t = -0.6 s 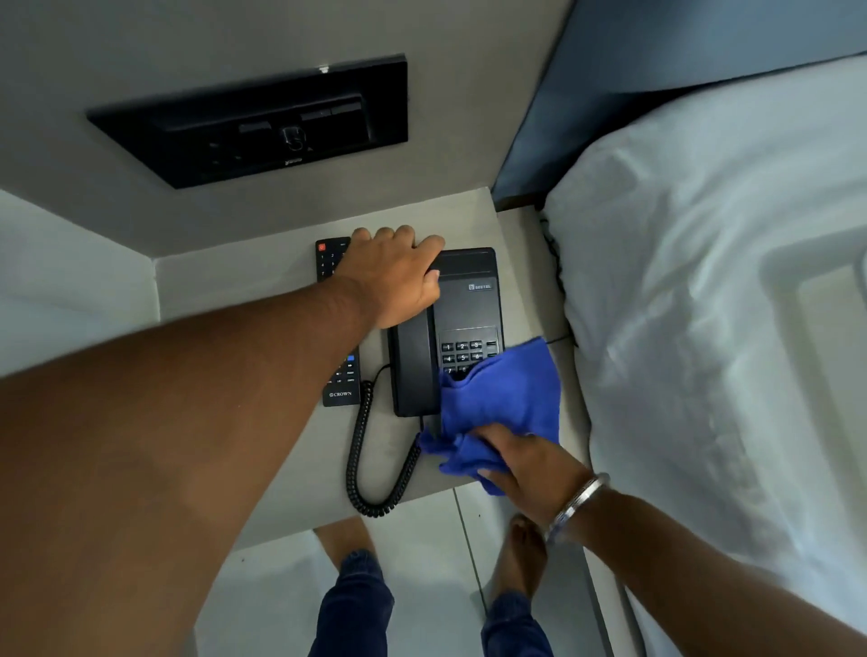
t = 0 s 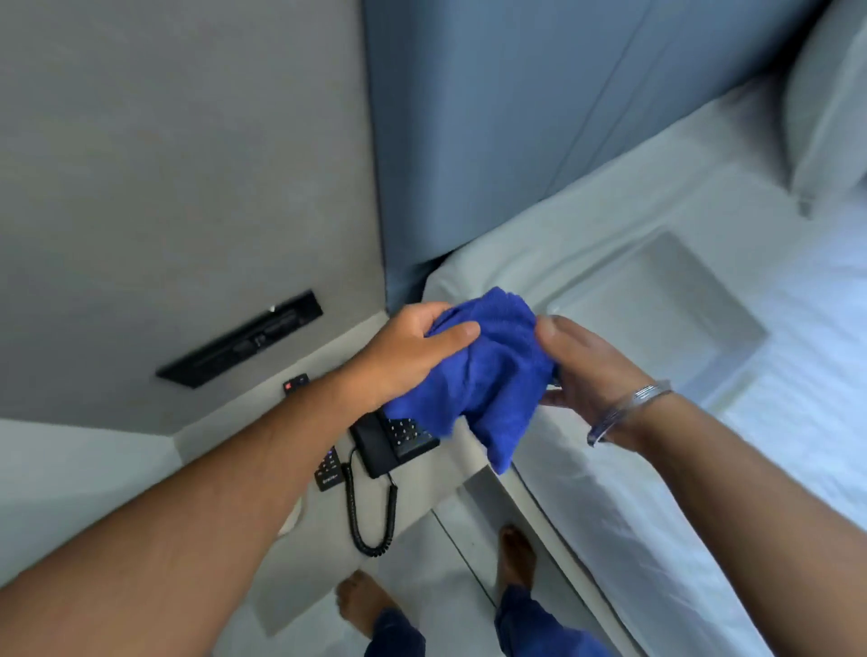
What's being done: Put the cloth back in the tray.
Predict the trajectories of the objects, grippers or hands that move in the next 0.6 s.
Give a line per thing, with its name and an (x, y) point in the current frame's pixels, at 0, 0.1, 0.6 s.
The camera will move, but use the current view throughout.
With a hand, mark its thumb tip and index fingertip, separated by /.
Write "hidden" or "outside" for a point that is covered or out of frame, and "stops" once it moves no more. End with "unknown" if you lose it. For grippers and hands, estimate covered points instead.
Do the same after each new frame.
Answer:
blue cloth: (481, 373) (495, 349) (624, 312)
left hand: (484, 324)/(478, 333) (503, 290)/(499, 299) (606, 252)/(612, 241)
right hand: (515, 346)/(513, 336) (524, 362)/(535, 325) (713, 309)/(673, 317)

